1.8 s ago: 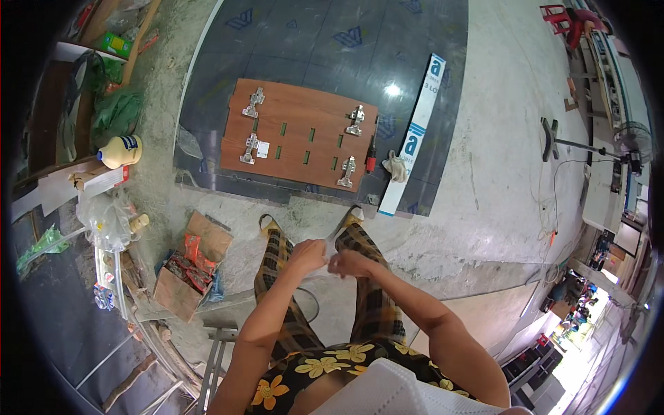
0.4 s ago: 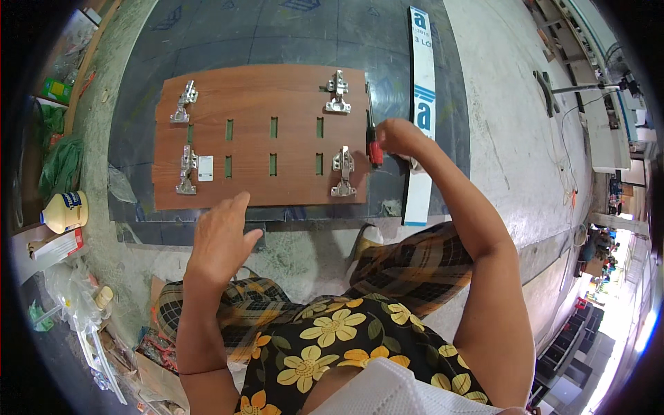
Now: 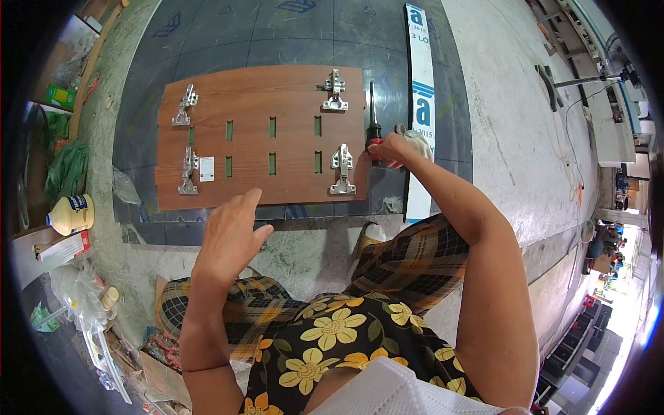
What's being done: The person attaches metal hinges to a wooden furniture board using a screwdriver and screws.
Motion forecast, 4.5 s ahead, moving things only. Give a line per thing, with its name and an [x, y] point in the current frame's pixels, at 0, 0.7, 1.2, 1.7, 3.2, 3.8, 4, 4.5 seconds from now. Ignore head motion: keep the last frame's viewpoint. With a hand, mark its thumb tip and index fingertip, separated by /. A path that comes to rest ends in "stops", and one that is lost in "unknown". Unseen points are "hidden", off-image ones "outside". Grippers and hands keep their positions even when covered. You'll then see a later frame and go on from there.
red and black screwdriver: [373, 133] [406, 88] [363, 60] [355, 120] [349, 135] [344, 144] [335, 143] [344, 142]
left hand: [265, 229]/[254, 197] [269, 224]/[260, 189] [235, 204]/[220, 177] [280, 199]/[273, 174] [324, 160]/[320, 144] [345, 160]/[338, 152] [341, 157]/[327, 160] [343, 158]/[336, 153]
right hand: [368, 150]/[379, 158] [413, 97]/[424, 101] [383, 51]/[391, 44] [355, 125]/[367, 107] [344, 145]/[357, 130] [349, 156]/[344, 134] [346, 152]/[338, 122] [341, 146]/[338, 127]

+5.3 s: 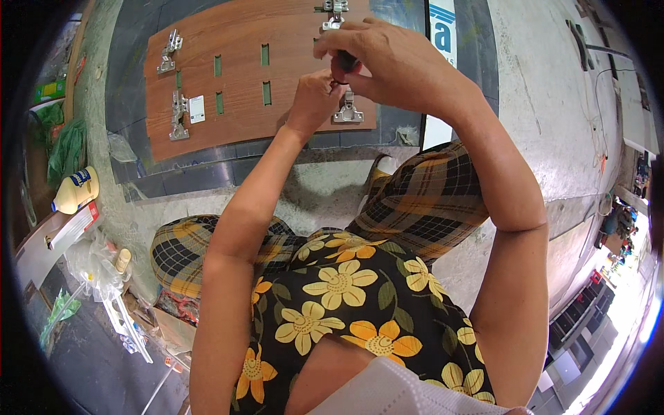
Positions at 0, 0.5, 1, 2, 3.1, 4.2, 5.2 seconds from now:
red and black screwdriver: [342, 66] [346, 61] [346, 76] [377, 48] outside [375, 41] [376, 59]
left hand: [342, 84]/[341, 82] [349, 85]/[347, 78] [355, 83]/[349, 79] [345, 75]/[351, 55] [341, 108]/[347, 73] [347, 105]/[342, 69] [366, 89]/[364, 72]
right hand: [339, 73]/[331, 51] [350, 69]/[354, 55] [355, 84]/[355, 60] [369, 36]/[376, 23] [382, 4]/outside [373, 49]/[376, 39] [376, 69]/[374, 56]

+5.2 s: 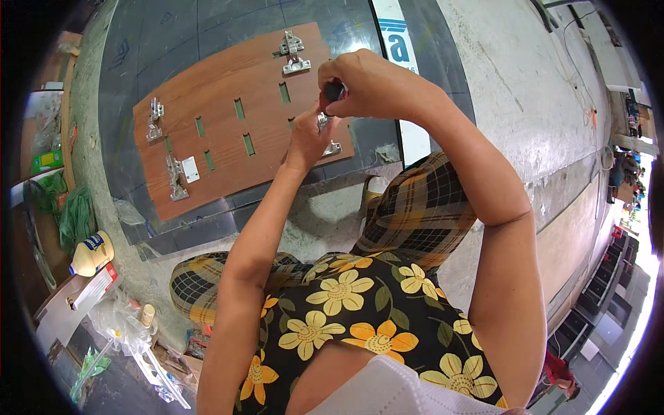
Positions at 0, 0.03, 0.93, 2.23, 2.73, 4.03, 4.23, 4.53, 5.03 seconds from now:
red and black screwdriver: [331, 95] [331, 95] [332, 101] hidden hidden hidden hidden [328, 112] [334, 111]
left hand: [336, 120]/[331, 104] [335, 121]/[331, 107] [333, 122]/[331, 116] [325, 122]/[324, 117] [328, 115]/[323, 118] [327, 117]/[326, 115] [324, 118]/[322, 117] [327, 114]/[325, 116] [327, 113]/[328, 109]
right hand: [333, 105]/[329, 92] [334, 106]/[329, 93] [336, 104]/[343, 87] [326, 110]/[331, 100] [325, 107]/[326, 96] [324, 105]/[318, 98] [323, 106]/[315, 99] [321, 106]/[318, 95] [317, 104]/[322, 91]

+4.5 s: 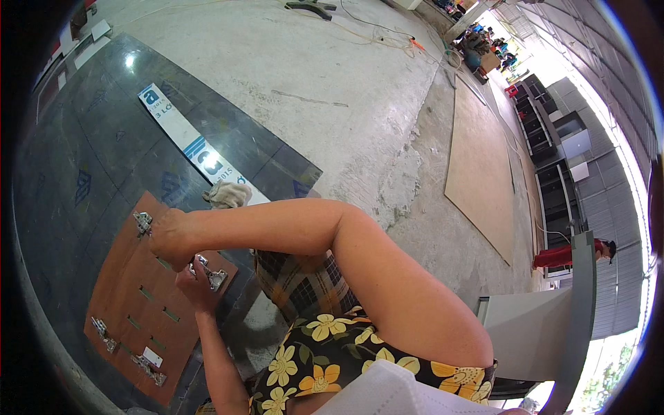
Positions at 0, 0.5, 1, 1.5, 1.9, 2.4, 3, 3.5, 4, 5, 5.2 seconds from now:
red and black screwdriver: [190, 259] [192, 256] [191, 256] [190, 259] [191, 259] [186, 256] [179, 252] [178, 257] [176, 259] [168, 253] [169, 253]

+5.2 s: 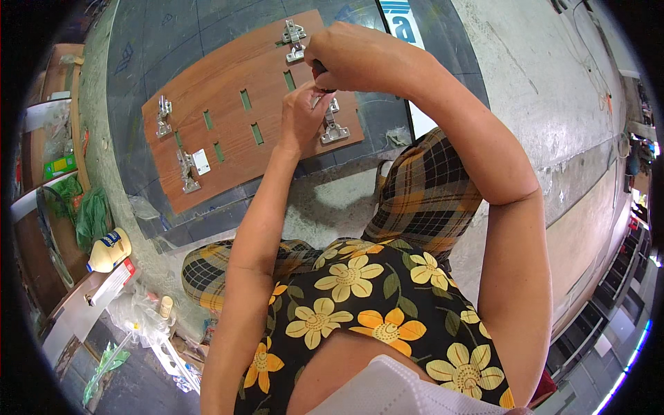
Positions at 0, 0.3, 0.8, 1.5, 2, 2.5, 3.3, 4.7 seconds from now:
red and black screwdriver: [320, 75] [320, 77] [316, 75] [333, 82] [341, 30] [322, 20] [312, 24] [285, 41]
left hand: [331, 95]/[328, 88] [328, 97]/[325, 90] [332, 120]/[319, 96] [331, 119]/[320, 91] [332, 117]/[320, 91] [330, 118]/[312, 91] [324, 117]/[305, 92] [314, 113]/[299, 96]
right hand: [322, 78]/[325, 67] [324, 78]/[326, 70] [320, 83]/[327, 76] [335, 86]/[330, 72] [344, 18]/[348, 7] [328, 12]/[330, 3] [316, 16]/[313, 5] [286, 38]/[283, 27]

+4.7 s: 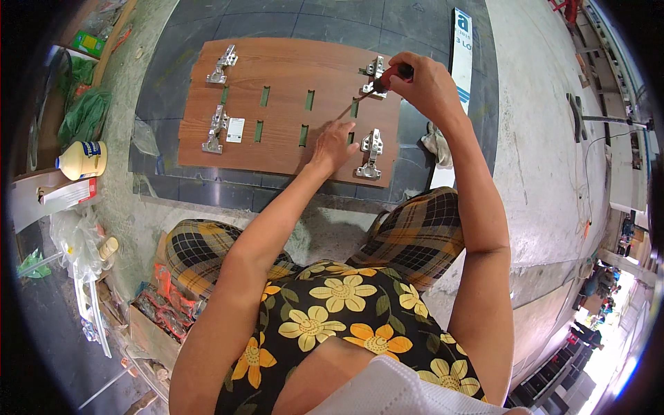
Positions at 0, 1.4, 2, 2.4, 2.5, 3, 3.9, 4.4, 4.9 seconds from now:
red and black screwdriver: [388, 79] [373, 95] [372, 98] [369, 108] [371, 107] [375, 105] [372, 107] [376, 98] [373, 100]
right hand: [392, 78]/[393, 67] [378, 100]/[380, 100] [375, 101]/[377, 99] [373, 106]/[376, 105] [375, 105]/[378, 104] [378, 106]/[383, 107] [377, 105]/[382, 103] stops

